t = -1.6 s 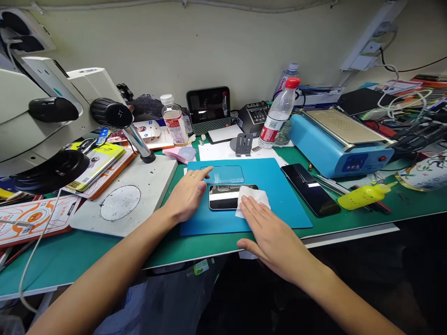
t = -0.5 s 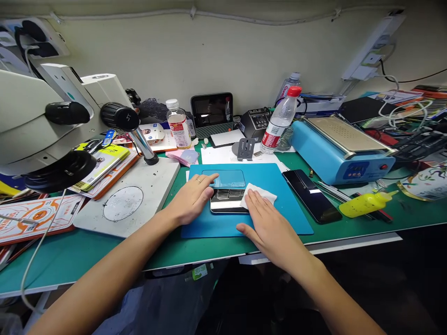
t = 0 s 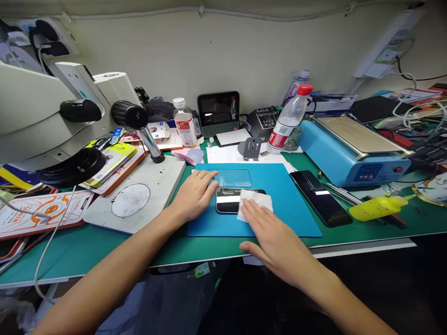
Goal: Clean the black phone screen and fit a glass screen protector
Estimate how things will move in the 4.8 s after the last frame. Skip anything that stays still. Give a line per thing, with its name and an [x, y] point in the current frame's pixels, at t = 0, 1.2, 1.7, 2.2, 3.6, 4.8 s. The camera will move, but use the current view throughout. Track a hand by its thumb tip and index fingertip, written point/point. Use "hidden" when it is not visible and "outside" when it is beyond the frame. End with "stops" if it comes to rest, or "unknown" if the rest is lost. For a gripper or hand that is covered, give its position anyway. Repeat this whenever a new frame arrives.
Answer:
white cleaning wipe: [254, 204] [256, 206] [231, 203] [266, 201] [276, 200] hidden
left hand: [216, 182]/[218, 175] [209, 185]/[210, 180] [209, 187]/[212, 178] [215, 188]/[215, 180] [214, 188]/[219, 176] [211, 185]/[211, 172]
right hand: [236, 244]/[237, 205] [236, 238]/[236, 205] [209, 243]/[215, 205] [247, 230]/[252, 201] [272, 213]/[263, 205] [242, 184]/[235, 164]

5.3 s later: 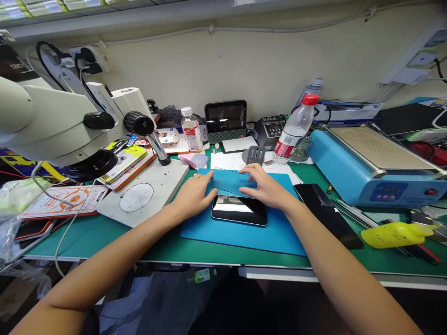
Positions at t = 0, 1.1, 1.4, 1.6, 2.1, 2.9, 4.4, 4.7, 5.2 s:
glass screen protector: [232, 182] [226, 177] [233, 187] [231, 192] [236, 202] [239, 205] [238, 208] stops
left hand: [215, 188]/[214, 173] [238, 221]/[245, 174] [237, 241]/[250, 181] [241, 244]/[251, 190] [233, 217]/[233, 180] [222, 222]/[228, 195] [219, 219]/[226, 192] stops
right hand: [241, 188]/[237, 175] [238, 194]/[242, 193] [239, 200]/[239, 198] [239, 202]/[233, 197] [257, 219]/[252, 180] [258, 221]/[257, 206] [256, 226]/[254, 199] [255, 229]/[253, 191] [257, 226]/[254, 195]

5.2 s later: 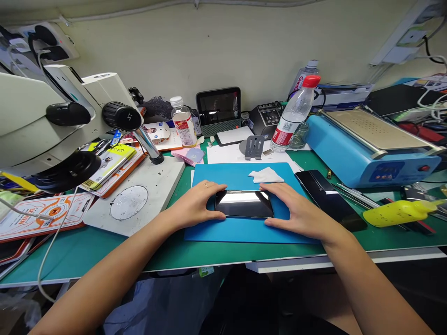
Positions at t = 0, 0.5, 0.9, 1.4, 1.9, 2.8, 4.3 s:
right hand: [263, 219]/[257, 187] [264, 218]/[258, 188] [265, 218]/[258, 188] [265, 216]/[258, 188] [265, 217]/[257, 189] [264, 218]/[257, 189] [267, 208]/[260, 193]

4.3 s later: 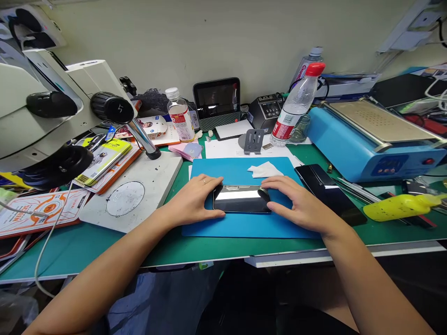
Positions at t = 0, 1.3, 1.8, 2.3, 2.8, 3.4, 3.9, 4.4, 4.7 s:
left hand: [224, 213]/[225, 180] [225, 213]/[228, 184] [230, 222]/[226, 177] [230, 227]/[231, 183] [230, 223]/[222, 175] [230, 221]/[219, 174] stops
right hand: [267, 203]/[260, 188] [264, 215]/[257, 188] [264, 213]/[256, 186] [264, 211]/[257, 183] [264, 212]/[257, 187] [264, 215]/[256, 183] stops

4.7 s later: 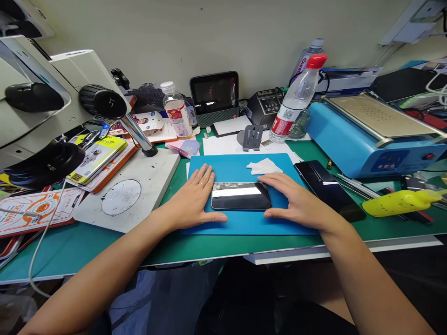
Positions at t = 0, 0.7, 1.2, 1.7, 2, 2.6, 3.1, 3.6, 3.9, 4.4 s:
left hand: [227, 220]/[216, 174] [227, 220]/[215, 174] [228, 222]/[218, 173] [228, 214]/[225, 187] [228, 213]/[220, 180] [227, 208]/[219, 183] [228, 210]/[219, 185] [228, 210]/[218, 183] [228, 211]/[220, 184] [228, 221]/[224, 177]
right hand: [261, 214]/[254, 178] [264, 213]/[254, 179] [273, 213]/[253, 180] [274, 212]/[253, 181] [275, 213]/[253, 181] [274, 213]/[254, 181] [274, 212]/[254, 181] [274, 212]/[254, 181] [274, 212]/[254, 181] [264, 217]/[253, 179]

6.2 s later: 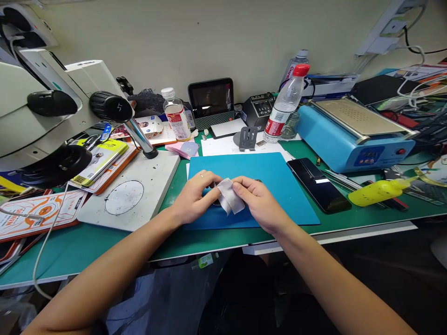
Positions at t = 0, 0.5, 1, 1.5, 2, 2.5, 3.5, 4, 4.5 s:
white cleaning wipe: [230, 196] [225, 200] [234, 205] [230, 200] [225, 192] [224, 201] [230, 199] [260, 195] [264, 195]
left hand: [220, 187]/[223, 189] [217, 195]/[209, 203] [215, 191]/[210, 198] [213, 188]/[209, 194] [206, 185]/[204, 185] [204, 182]/[207, 183] [209, 179]/[213, 184] [228, 204]/[228, 181] [228, 204]/[228, 182]
right hand: [231, 181]/[227, 190] [212, 207]/[210, 191] [241, 205]/[236, 215] [245, 192]/[247, 200] [214, 224]/[216, 203] [203, 237]/[215, 201] [212, 240]/[224, 200] [238, 230]/[251, 195] [240, 227]/[255, 193]

